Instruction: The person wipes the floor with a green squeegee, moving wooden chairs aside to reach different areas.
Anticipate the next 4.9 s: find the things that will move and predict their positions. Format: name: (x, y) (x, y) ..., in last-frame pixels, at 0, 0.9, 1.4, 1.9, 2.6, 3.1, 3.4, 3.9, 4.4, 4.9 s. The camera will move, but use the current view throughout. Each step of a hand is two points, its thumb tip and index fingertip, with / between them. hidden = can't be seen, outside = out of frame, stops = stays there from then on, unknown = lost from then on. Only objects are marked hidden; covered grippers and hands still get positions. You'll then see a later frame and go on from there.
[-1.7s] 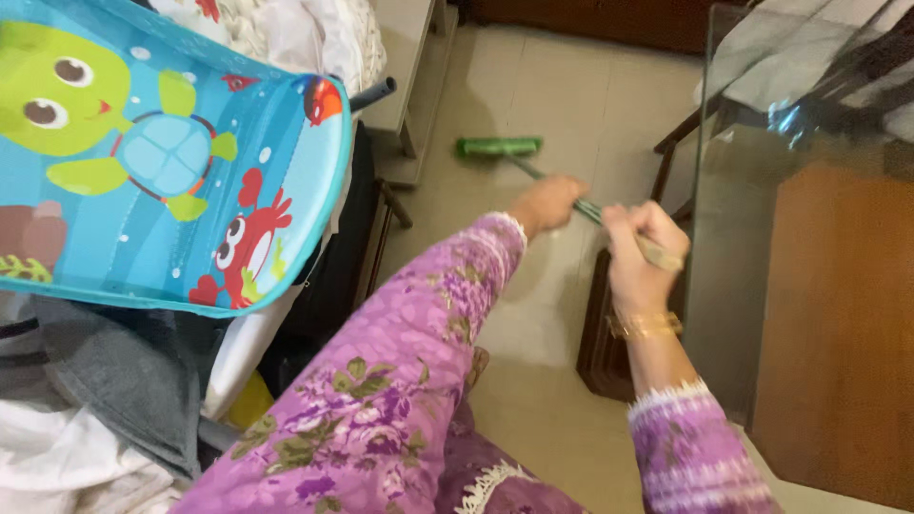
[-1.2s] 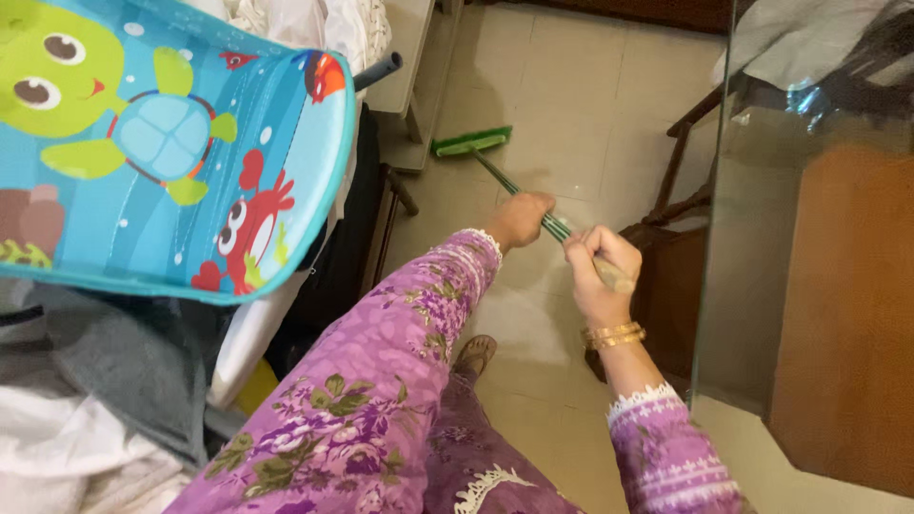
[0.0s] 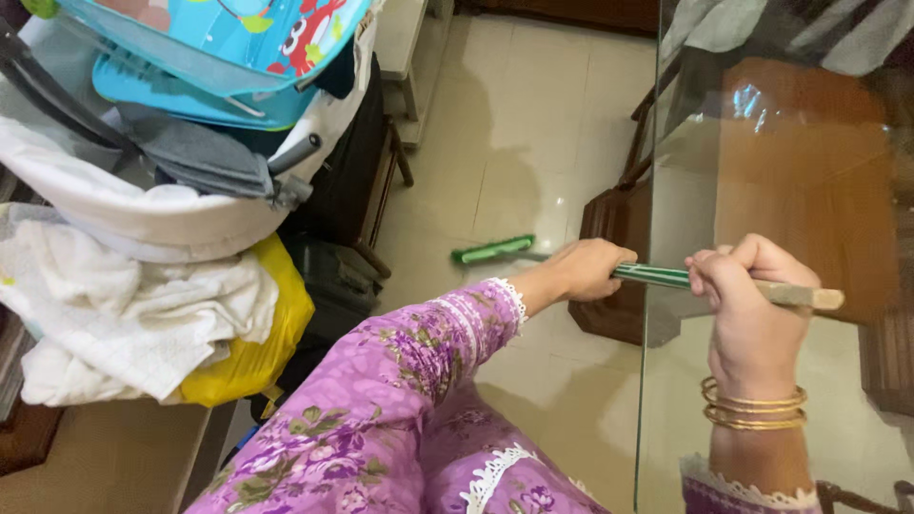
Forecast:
green long-handled squeegee: (636, 273) (560, 253) (562, 259) (577, 297) (596, 242) (588, 269) (576, 267) (533, 283) (559, 247) (518, 215)
left hand: (609, 280)/(612, 273) (540, 254)/(548, 251) (543, 260)/(550, 256) (577, 304)/(578, 298) (590, 241)/(594, 239) (575, 266)/(586, 264) (565, 268)/(581, 268) (545, 297)/(549, 293) (560, 262)/(571, 250) (521, 226)/(523, 219)
right hand: (704, 253)/(723, 293) (580, 258)/(603, 279) (592, 259)/(615, 283) (630, 275)/(641, 319) (611, 233)/(617, 264) (611, 266)/(615, 293) (606, 260)/(607, 286) (556, 233)/(557, 271) (587, 213)/(590, 249) (519, 192)/(522, 219)

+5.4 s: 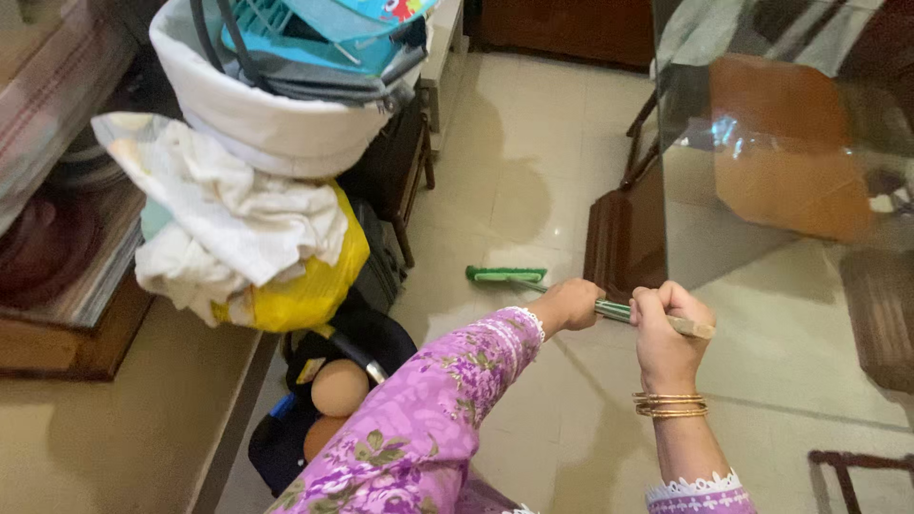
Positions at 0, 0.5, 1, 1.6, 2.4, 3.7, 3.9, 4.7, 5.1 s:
green long-handled squeegee: (608, 308) (564, 359) (571, 325) (489, 256) (507, 321) (670, 426) (688, 431) outside outside
left hand: (596, 316)/(598, 309) (574, 370)/(569, 362) (581, 343)/(571, 334) (495, 267)/(492, 257) (513, 325)/(510, 321) (660, 426)/(656, 410) (668, 424)/(668, 412) outside outside
right hand: (640, 292)/(651, 321) (585, 337)/(593, 373) (590, 286)/(600, 325) (492, 251)/(504, 271) (509, 316)/(517, 341) (708, 441)/(710, 479) (731, 450)/(734, 485) outside outside

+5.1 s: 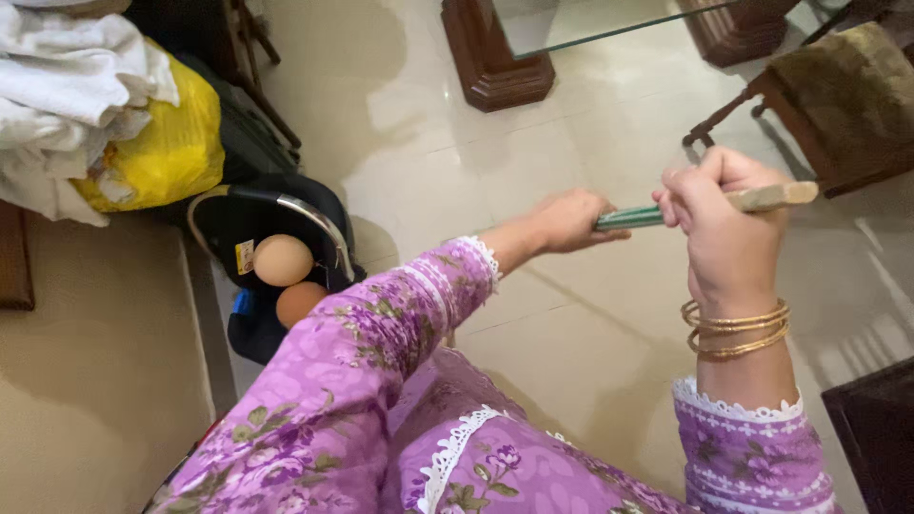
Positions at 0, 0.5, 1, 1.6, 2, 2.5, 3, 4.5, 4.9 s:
green long-handled squeegee: (617, 220) (476, 176) (500, 200) (652, 282) (722, 287) (687, 212) (745, 258) (440, 152) (321, 15)
left hand: (624, 237)/(601, 232) (486, 183)/(473, 175) (498, 209)/(490, 209) (644, 294)/(627, 291) (704, 304)/(687, 295) (666, 223)/(658, 208) (708, 267)/(708, 254) (474, 187)/(467, 178) (375, 67)/(367, 64)
right hand: (671, 165)/(696, 202) (487, 164)/(501, 185) (523, 188)/(547, 205) (719, 266)/(748, 295) (835, 254)/(865, 296) (743, 198)/(756, 224) (833, 244)/(852, 271) (387, 7)/(433, 74) outside

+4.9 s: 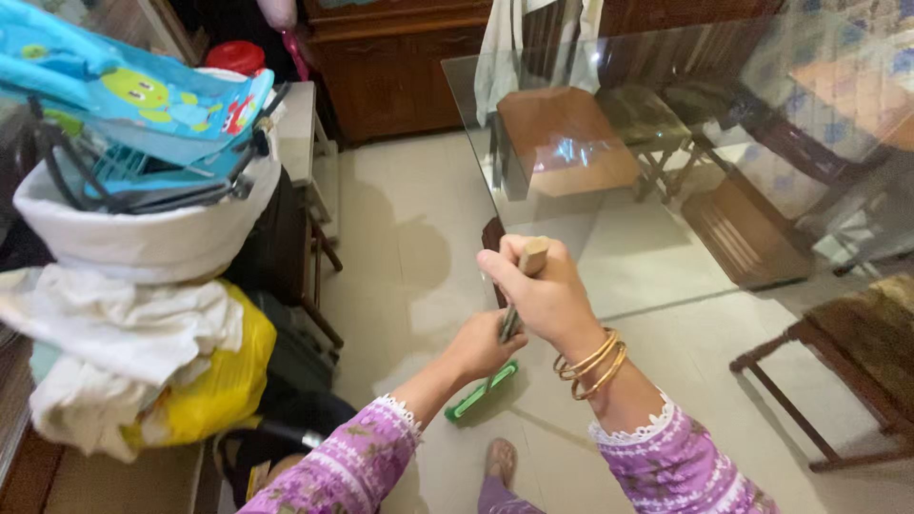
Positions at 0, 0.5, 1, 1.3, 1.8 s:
green long-handled squeegee: (508, 326) (497, 204) (473, 131) (477, 93) (481, 71)
left hand: (524, 340)/(515, 335) (508, 224)/(498, 226) (482, 155)/(476, 156) (480, 125)/(477, 122) (483, 105)/(478, 106)
right hand: (483, 255)/(512, 284) (477, 127)/(509, 144) (451, 55)/(476, 70) (462, 21)/(484, 37) outside/(487, 8)

